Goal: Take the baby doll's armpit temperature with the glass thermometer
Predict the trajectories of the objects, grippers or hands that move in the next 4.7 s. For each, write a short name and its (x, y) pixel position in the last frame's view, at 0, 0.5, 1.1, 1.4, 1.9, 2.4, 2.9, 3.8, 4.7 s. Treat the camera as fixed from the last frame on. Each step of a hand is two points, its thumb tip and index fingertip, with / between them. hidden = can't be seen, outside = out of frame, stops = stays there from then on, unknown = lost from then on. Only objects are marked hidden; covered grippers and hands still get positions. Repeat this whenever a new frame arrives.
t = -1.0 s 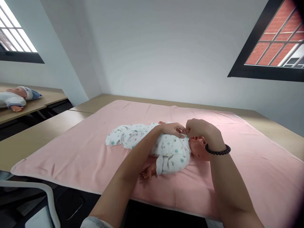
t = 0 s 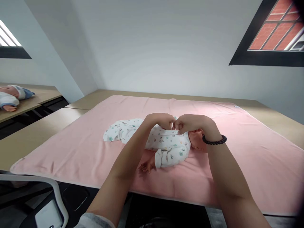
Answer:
left hand: (166, 130)/(172, 130) (165, 129)/(170, 131) (169, 130)/(171, 128) (177, 126)/(176, 125) (168, 131)/(170, 130) (167, 134)/(169, 132) (161, 127)/(163, 128) (158, 130)/(164, 130) (157, 129)/(163, 130)
right hand: (180, 133)/(179, 132) (178, 131)/(180, 128) (174, 131)/(180, 127) (176, 130)/(179, 131) (177, 130)/(179, 129) (175, 130)/(180, 129) (170, 127)/(168, 128) (165, 132)/(169, 130) (165, 131)/(167, 130)

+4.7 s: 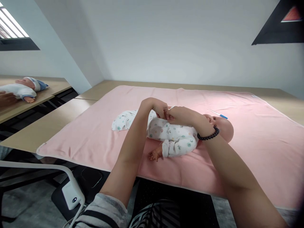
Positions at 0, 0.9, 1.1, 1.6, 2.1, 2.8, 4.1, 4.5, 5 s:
left hand: (164, 119)/(170, 120) (165, 124)/(168, 121) (167, 120)/(170, 119) (164, 120)/(165, 118) (164, 118)/(167, 117) (161, 118)/(164, 119) (160, 120)/(161, 117) (159, 119)/(156, 116) (160, 118)/(157, 115)
right hand: (172, 121)/(174, 120) (171, 119)/(174, 122) (171, 118)/(175, 120) (171, 115)/(177, 116) (169, 120)/(171, 120) (168, 121)/(170, 120) (182, 116)/(179, 114) (197, 121)/(192, 120) (197, 120)/(195, 119)

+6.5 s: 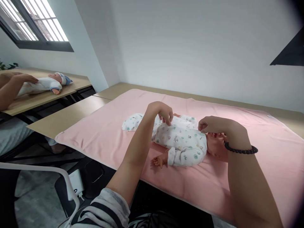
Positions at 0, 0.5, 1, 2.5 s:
left hand: (173, 122)/(172, 121) (172, 120)/(171, 119) (166, 126)/(165, 123) (172, 119)/(173, 117)
right hand: (205, 135)/(204, 132) (209, 135)/(207, 132) (203, 134)/(205, 132) (189, 120)/(185, 121)

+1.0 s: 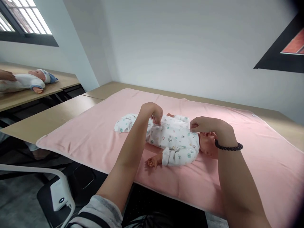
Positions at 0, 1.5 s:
left hand: (160, 126)/(159, 123) (166, 119)/(167, 117)
right hand: (196, 133)/(198, 130) (183, 119)/(179, 121)

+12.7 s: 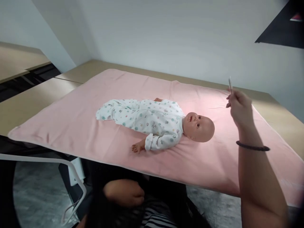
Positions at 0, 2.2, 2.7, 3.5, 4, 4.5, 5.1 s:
glass thermometer with blue end: (230, 87) (187, 71) (270, 49) (182, 66) (192, 56) (176, 65) (207, 100)
right hand: (228, 96)/(224, 92) (212, 67)/(208, 77) (245, 61)/(224, 66) (195, 75)/(197, 66) (212, 61)/(217, 65) (204, 68)/(209, 70) (210, 101)/(214, 102)

